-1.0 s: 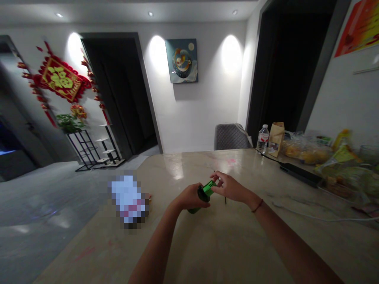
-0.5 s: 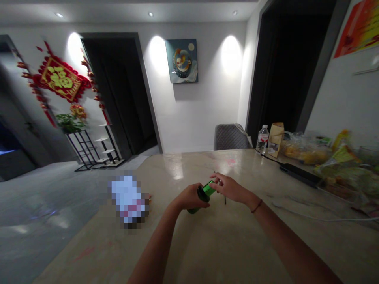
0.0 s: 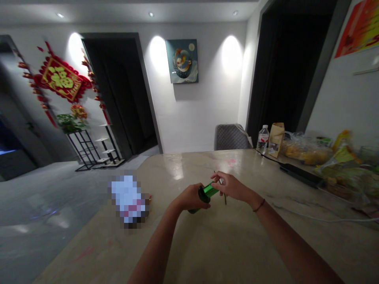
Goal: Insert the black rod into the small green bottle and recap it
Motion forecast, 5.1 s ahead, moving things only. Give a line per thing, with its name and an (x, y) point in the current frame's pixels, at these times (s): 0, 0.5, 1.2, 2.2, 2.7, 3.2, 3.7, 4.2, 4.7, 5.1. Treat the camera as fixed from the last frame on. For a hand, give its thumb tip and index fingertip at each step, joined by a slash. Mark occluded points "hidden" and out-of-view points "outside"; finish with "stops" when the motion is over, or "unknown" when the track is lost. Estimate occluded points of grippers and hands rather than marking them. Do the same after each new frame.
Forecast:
shiny green bottle cap: (210, 189) (209, 188) (210, 185) (212, 186) (212, 188) (212, 187) (215, 185) (221, 179) (229, 186) (235, 183)
right hand: (212, 185)/(211, 180) (211, 188)/(209, 180) (210, 184)/(209, 180) (214, 186)/(211, 177) (213, 185)/(213, 178) (215, 188)/(213, 180) (217, 183)/(215, 180) (223, 183)/(221, 176) (233, 192)/(227, 185) (237, 190)/(232, 183)

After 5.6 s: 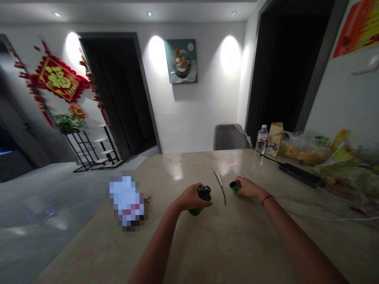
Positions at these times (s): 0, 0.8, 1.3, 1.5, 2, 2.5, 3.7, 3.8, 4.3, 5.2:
small dark green glass bottle: (200, 200) (196, 191) (197, 182) (197, 182) (199, 181) (204, 181) (205, 193) (205, 194) stops
left hand: (211, 205)/(206, 193) (208, 190)/(203, 184) (206, 178)/(202, 173) (206, 179)/(202, 173) (178, 161)/(198, 165) (194, 176)/(201, 181) (198, 176)/(207, 191) (198, 177)/(207, 192) (199, 178)/(206, 190) (201, 186)/(202, 184)
right hand: (239, 194)/(235, 187) (218, 199)/(213, 183) (196, 203)/(193, 186) (196, 201)/(194, 188) (199, 200)/(195, 185) (204, 196)/(202, 187) (203, 209)/(205, 195) (203, 210)/(206, 195) (203, 210)/(207, 194) (225, 192)/(221, 194)

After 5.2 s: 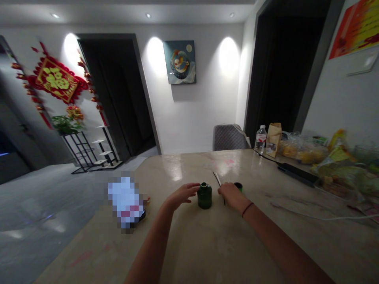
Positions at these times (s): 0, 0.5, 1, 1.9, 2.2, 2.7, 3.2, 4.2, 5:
small dark green glass bottle: (204, 196) (204, 196) (204, 195) (197, 191) (198, 191) (204, 195) (207, 197) stops
short white stick: (218, 179) (219, 179) (219, 180) (228, 181) (223, 178) (212, 172) (209, 181) hidden hidden
left hand: (200, 187)/(202, 185) (209, 199)/(206, 182) (209, 198)/(205, 183) (202, 193)/(197, 180) (202, 193)/(197, 180) (208, 198)/(205, 184) stops
right hand: (224, 192)/(220, 194) (222, 194)/(221, 196) (218, 196)/(218, 197) (224, 190)/(222, 192) (220, 190)/(218, 192) (220, 167)/(220, 166) (211, 176)/(210, 175) (215, 177)/(212, 175) (217, 195)/(220, 195)

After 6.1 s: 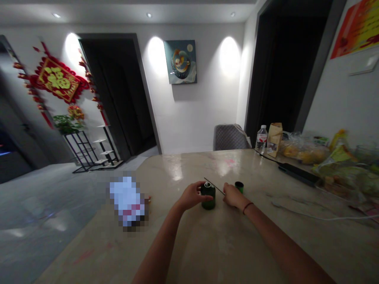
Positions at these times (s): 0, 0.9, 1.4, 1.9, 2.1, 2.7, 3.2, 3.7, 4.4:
thin black rod: (218, 189) (219, 180) (219, 181) (219, 185) (225, 185) (224, 169) (227, 162) (218, 168) (211, 173)
right hand: (227, 198)/(224, 192) (220, 192)/(213, 188) (215, 189)/(214, 188) (224, 191)/(220, 193) (223, 191)/(221, 194) (227, 172)/(224, 172) (240, 154)/(240, 155) (225, 162)/(224, 161) (214, 170)/(213, 170)

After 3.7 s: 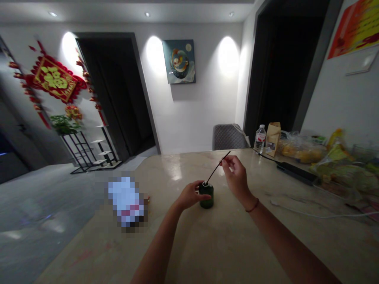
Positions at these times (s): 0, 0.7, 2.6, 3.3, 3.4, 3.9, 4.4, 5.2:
small dark green glass bottle: (206, 196) (206, 196) (206, 197) (206, 193) (207, 191) (207, 186) (206, 178) (204, 175)
thin black rod: (216, 167) (210, 172) (212, 171) (213, 169) (214, 167) (213, 165) (212, 160) (210, 157)
right hand: (224, 161)/(223, 161) (213, 170)/(212, 169) (210, 198)/(207, 185) (209, 205)/(205, 191) (209, 204)/(206, 191) (209, 198)/(208, 185) (207, 189)/(208, 179) (204, 185)/(205, 177)

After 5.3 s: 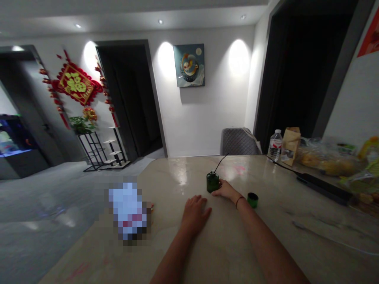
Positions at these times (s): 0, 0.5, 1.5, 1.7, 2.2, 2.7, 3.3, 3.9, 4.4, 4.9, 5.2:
thin black rod: (219, 163) (219, 163) (217, 161) (216, 160) (213, 159) (210, 160) (210, 161) (209, 158) (210, 157) (208, 157) (208, 155)
right hand: (212, 194)/(213, 185) (211, 194)/(212, 186) (209, 191)/(213, 180) (208, 192)/(215, 178) (211, 192)/(214, 181) (206, 192)/(213, 183) (210, 191)/(214, 183) (214, 188)/(216, 180) (216, 187)/(219, 180) (214, 186)/(218, 177) (213, 185)/(219, 173)

